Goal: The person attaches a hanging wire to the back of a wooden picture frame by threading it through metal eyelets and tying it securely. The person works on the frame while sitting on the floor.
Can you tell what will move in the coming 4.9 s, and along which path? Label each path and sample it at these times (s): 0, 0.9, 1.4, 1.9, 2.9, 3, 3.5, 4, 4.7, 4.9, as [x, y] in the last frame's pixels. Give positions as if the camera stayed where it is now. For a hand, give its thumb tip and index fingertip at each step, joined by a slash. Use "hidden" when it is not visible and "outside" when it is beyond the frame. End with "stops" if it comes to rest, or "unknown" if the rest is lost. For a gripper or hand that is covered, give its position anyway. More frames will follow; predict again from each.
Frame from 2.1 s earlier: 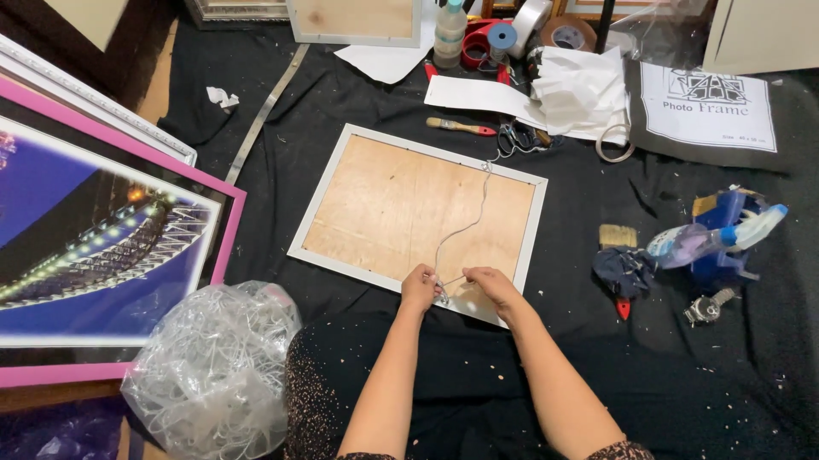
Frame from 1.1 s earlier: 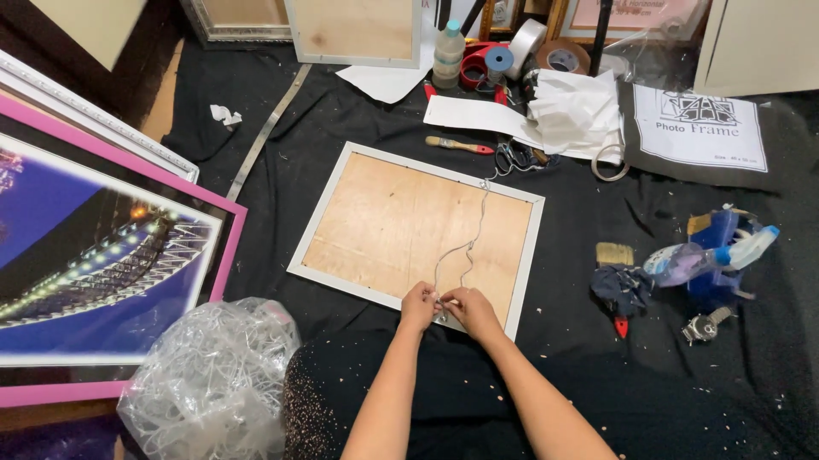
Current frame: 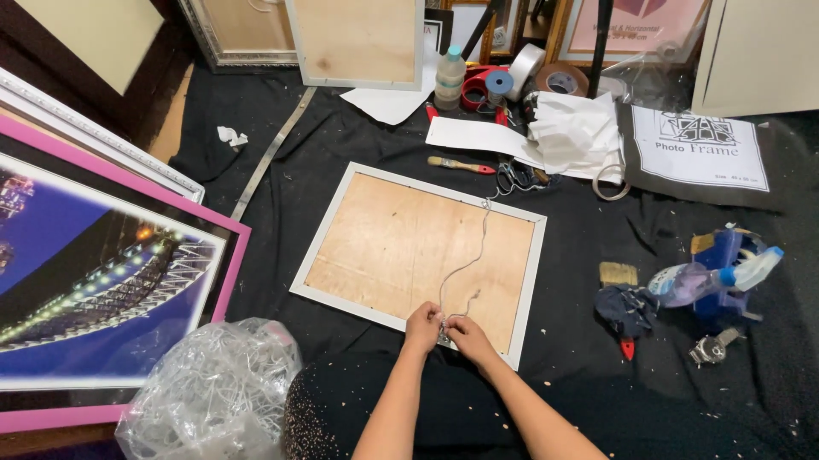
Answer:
right hand: [439, 331]/[439, 327] [452, 321]/[448, 328] [476, 303]/[471, 312] [500, 286]/[493, 294] [453, 326]/[455, 321] [453, 326]/[456, 322] [454, 325]/[458, 322] [447, 337]/[447, 329] [451, 332]/[454, 327] [453, 328]/[456, 326]

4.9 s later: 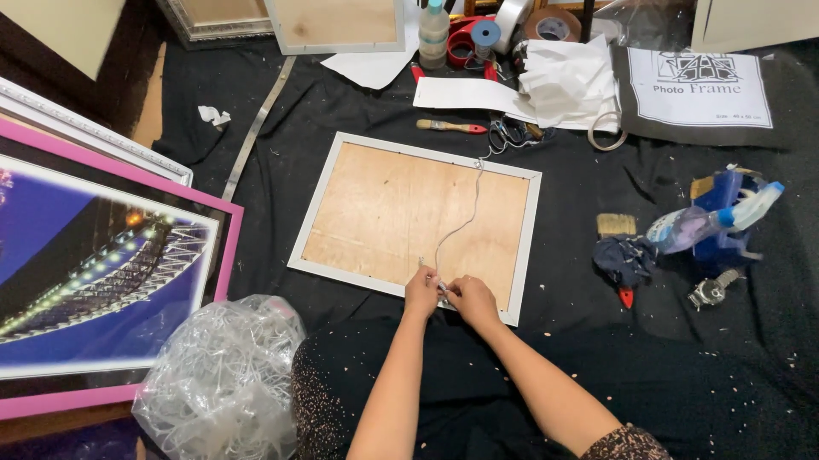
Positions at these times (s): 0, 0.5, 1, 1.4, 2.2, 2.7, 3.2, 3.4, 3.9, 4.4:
right hand: [446, 294]/[448, 292] [456, 280]/[457, 288] [485, 255]/[483, 263] [489, 247]/[482, 243] [445, 292]/[449, 288] [442, 293]/[440, 291] [442, 302]/[447, 296] [445, 297]/[447, 295] [449, 287]/[450, 291] [474, 264]/[474, 273]

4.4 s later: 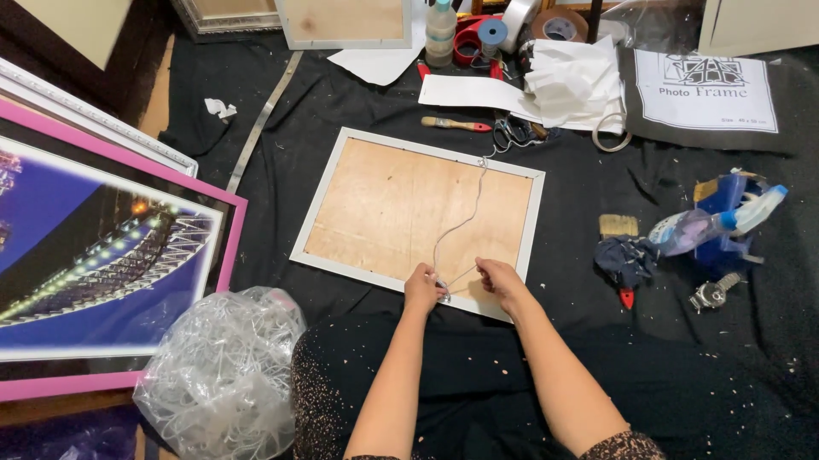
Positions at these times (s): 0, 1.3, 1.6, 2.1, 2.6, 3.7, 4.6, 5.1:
right hand: [476, 261]/[476, 270] [447, 288]/[449, 285] [447, 289]/[446, 286] [437, 302]/[446, 295] [449, 293]/[453, 292] [473, 265]/[472, 273] [449, 290]/[447, 285] [449, 287]/[451, 284]

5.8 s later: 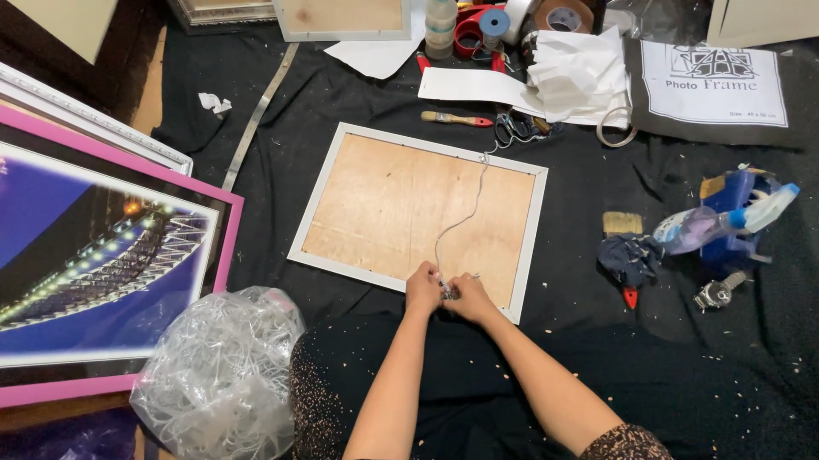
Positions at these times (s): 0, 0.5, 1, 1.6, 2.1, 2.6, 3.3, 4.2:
right hand: [444, 302]/[446, 292] [448, 295]/[452, 290] [452, 288]/[454, 292] [479, 262]/[475, 272] [454, 274]/[453, 266] [448, 288]/[451, 286] [448, 287]/[447, 286] [446, 296]/[454, 292]

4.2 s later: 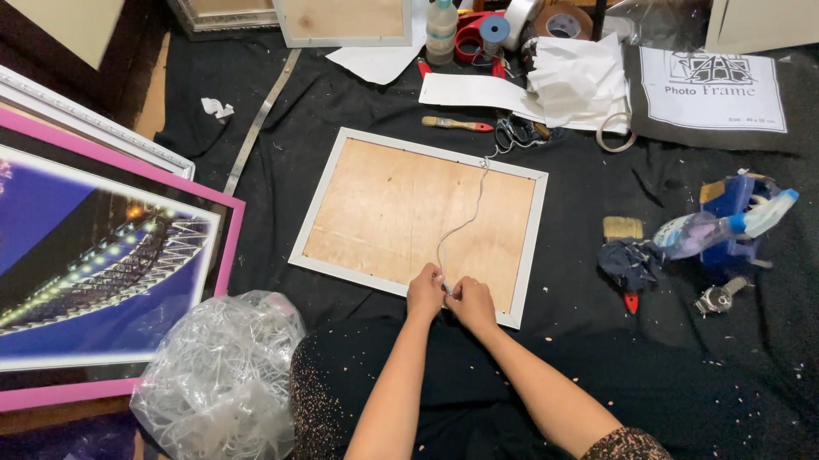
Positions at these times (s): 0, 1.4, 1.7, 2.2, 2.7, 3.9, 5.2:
right hand: [446, 299]/[455, 296] [478, 268]/[476, 278] [488, 261]/[489, 263] [448, 298]/[449, 291] [449, 295]/[449, 291] [446, 288]/[445, 283] [447, 295]/[446, 292]

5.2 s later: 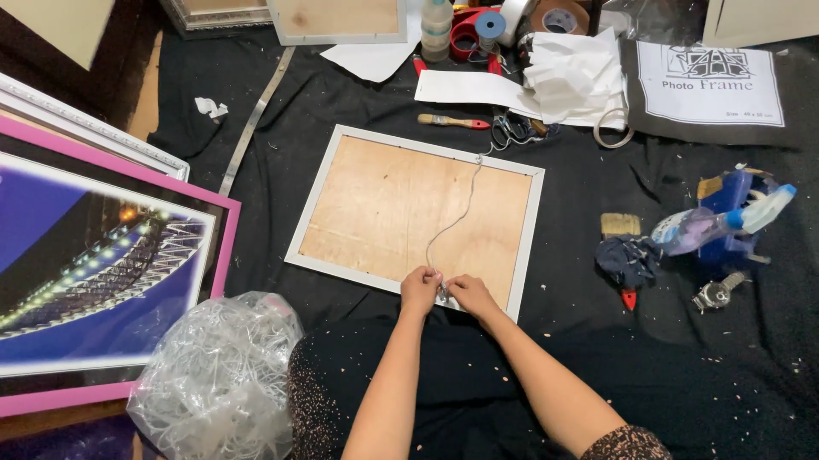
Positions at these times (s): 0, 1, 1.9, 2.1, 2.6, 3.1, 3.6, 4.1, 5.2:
right hand: [443, 291]/[442, 288] [450, 283]/[452, 287] [445, 286]/[447, 281] [447, 284]/[448, 282] [448, 284]/[450, 283] [442, 293]/[442, 289] [441, 297]/[446, 293] [444, 292]/[449, 291] [453, 275]/[455, 282]

